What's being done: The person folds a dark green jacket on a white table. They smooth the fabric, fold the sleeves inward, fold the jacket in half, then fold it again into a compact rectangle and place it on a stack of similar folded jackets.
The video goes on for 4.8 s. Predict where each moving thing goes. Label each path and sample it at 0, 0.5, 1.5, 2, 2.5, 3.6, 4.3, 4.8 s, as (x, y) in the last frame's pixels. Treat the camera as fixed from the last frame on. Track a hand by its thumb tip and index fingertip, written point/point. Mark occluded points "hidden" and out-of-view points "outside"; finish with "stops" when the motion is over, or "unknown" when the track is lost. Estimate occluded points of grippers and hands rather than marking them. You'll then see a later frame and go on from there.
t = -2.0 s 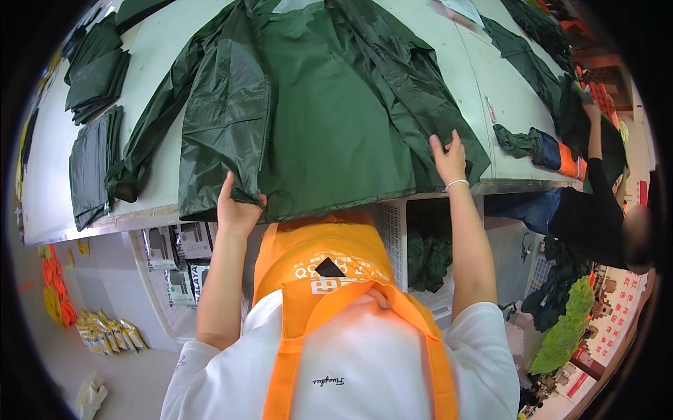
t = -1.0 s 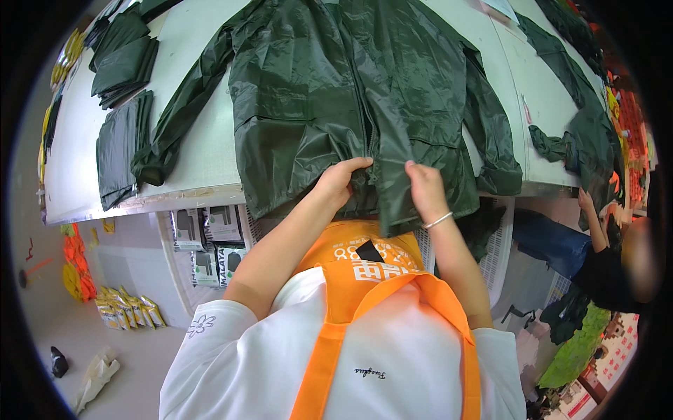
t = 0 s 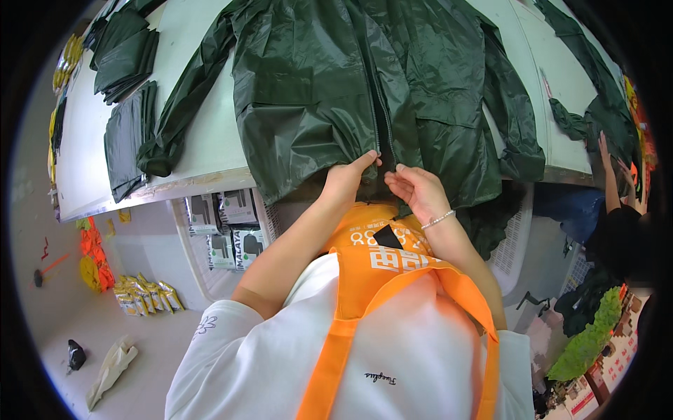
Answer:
dark green rain jacket: (363, 84) (367, 91) (359, 96) (348, 78) (340, 59) (347, 59) (338, 58) (348, 82)
left hand: (373, 151)/(377, 156) (375, 165)/(367, 172) (374, 242)/(363, 239) (366, 177)/(364, 188) (326, 14)/(317, 22) (340, 75)/(322, 84) (332, 53)/(337, 68) (285, 133)/(263, 107)
right hand: (400, 165)/(398, 173) (391, 163)/(391, 172) outside (348, 3)/(351, 3) (338, 12)/(338, 11) (352, 66)/(357, 62) (339, 69)/(348, 70) (432, 127)/(449, 103)

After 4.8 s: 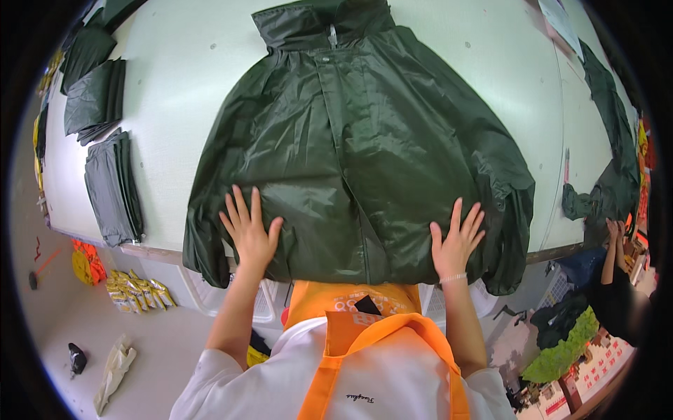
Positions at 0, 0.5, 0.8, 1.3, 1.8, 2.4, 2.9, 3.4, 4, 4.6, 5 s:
dark green rain jacket: (352, 163) (372, 139) (377, 135) (378, 137) (374, 159) (377, 178) (392, 153) (363, 132) (419, 283) outside (394, 284)
left hand: (280, 219)/(254, 190) (320, 113)/(292, 93) (382, 160)/(360, 162) (381, 158)/(369, 163) (352, 270)/(354, 276) (371, 271)/(374, 272) (368, 270)/(372, 274) (255, 262)/(232, 271) outside outside (211, 341)/(210, 330)
right hand: (435, 224)/(460, 200) (429, 133)/(445, 117) (390, 178)/(390, 170) (377, 169)/(387, 168) (378, 242)/(390, 221) (392, 277)/(388, 272) (384, 291)/(379, 280) (497, 77)/(504, 66) (466, 167)/(451, 152) (593, 359)/(596, 355) unknown

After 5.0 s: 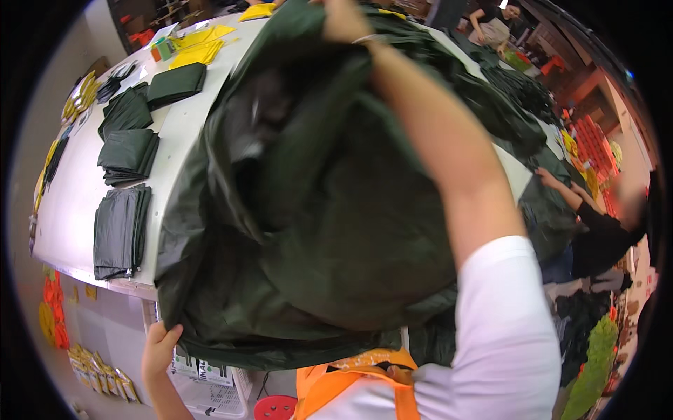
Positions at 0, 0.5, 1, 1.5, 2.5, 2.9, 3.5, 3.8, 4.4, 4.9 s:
dark green rain jacket: (321, 205) (309, 200) (317, 206) (328, 224) (314, 224) (307, 218) (309, 230) (308, 236) (318, 203) (315, 207)
left hand: (184, 328)/(187, 322) (255, 253)/(222, 230) (248, 306)/(221, 283) (220, 309)/(222, 309) (214, 240)/(197, 223) (222, 219)/(204, 201) (217, 309)/(208, 309) (208, 326)/(217, 333) (190, 221)/(190, 225) (200, 248)/(195, 256)
right hand: (329, 23)/(332, 2) (356, 208)/(359, 184) (387, 241)/(391, 216) (458, 263)/(462, 261) (437, 268)/(443, 251) (391, 241)/(396, 217) (435, 301)/(429, 276) (457, 301)/(447, 290) (462, 195)/(460, 200) (462, 229)/(465, 232)

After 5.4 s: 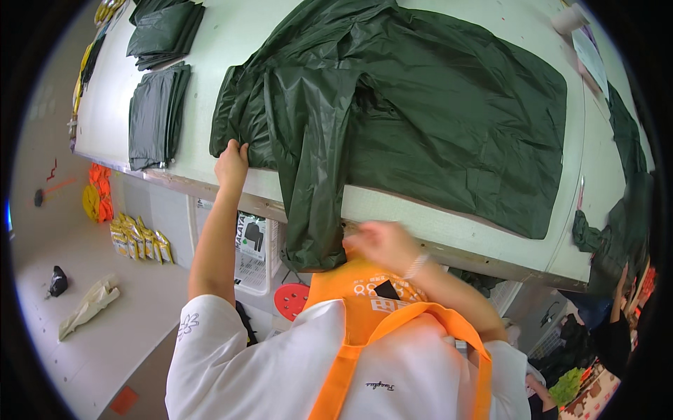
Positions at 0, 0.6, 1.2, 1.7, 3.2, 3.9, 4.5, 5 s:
dark green rain jacket: (400, 126) (408, 111) (449, 119) (441, 112) (399, 76) (386, 138) (387, 157) (338, 150)
left hand: (245, 144)/(235, 150) (244, 145)/(237, 146) (378, 151)/(385, 101) (376, 149)/(383, 102) (229, 18)/(230, 14) (266, 156)/(267, 142) (308, 188)/(310, 177) (313, 204)/(313, 192)
right hand: (360, 235)/(370, 223) (523, 160)/(534, 154) (559, 213)/(558, 213) (559, 185)/(554, 197) (577, 126)/(576, 115) (517, 214)/(521, 206) (459, 101)/(471, 105) (279, 31)/(281, 27)

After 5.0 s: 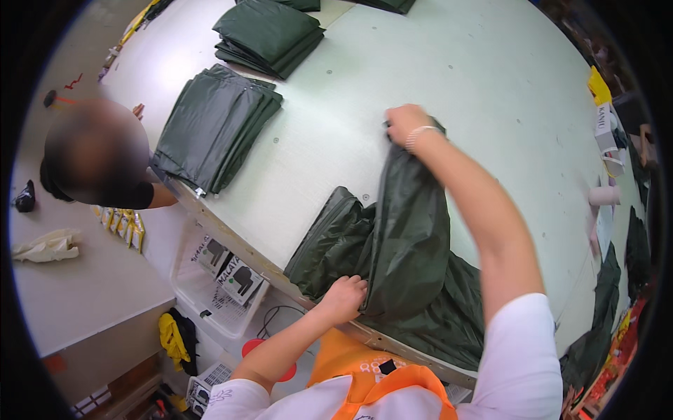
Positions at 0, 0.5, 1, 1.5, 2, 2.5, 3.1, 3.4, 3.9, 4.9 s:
dark green rain jacket: (405, 278) (435, 277) (460, 308) (455, 303) (461, 301) (471, 304) (448, 294) (462, 303) (415, 267) (408, 266)
left hand: (355, 308)/(360, 298) (391, 281)/(400, 231) (381, 196)/(393, 191) (432, 298)/(450, 260) (422, 305)/(440, 260) (464, 330)/(490, 292) (485, 354)/(508, 328) (497, 343)/(514, 326) (473, 277)/(469, 280) (455, 277)/(459, 279)
right hand: (396, 125)/(398, 119) (584, 401)/(585, 397) unknown

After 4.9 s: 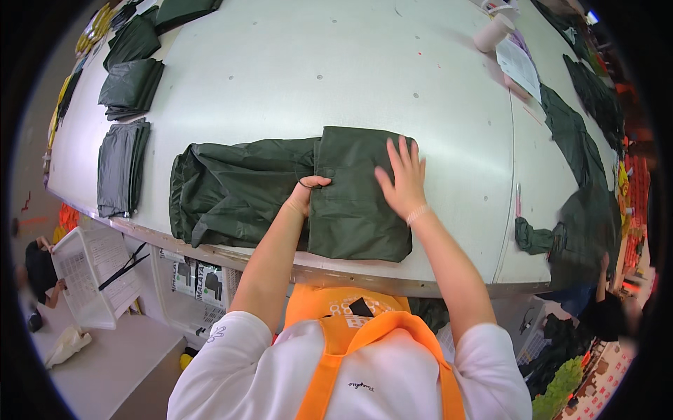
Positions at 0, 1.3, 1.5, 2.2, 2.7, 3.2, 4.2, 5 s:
dark green rain jacket: (294, 194) (229, 198) (229, 198) (229, 198) (229, 198) (235, 202) (308, 178) (338, 200)
folded dark green garment: (128, 83) (128, 83) (135, 80) (176, 90) (307, 182) (279, 193) hidden hidden
left hand: (328, 180)/(341, 182) (319, 233)/(319, 177) (333, 237)/(327, 182) (290, 211)/(291, 180) (266, 201)/(277, 181) (204, 176)/(188, 163) (313, 253)/(304, 245) (310, 275)/(301, 262)
right hand: (377, 176)/(391, 147) (157, 79)/(161, 86) (155, 75)/(168, 77) (223, 106)/(218, 104) (378, 209)/(378, 194) (354, 199)/(363, 162) (349, 193)/(342, 173) (390, 248)/(400, 233)

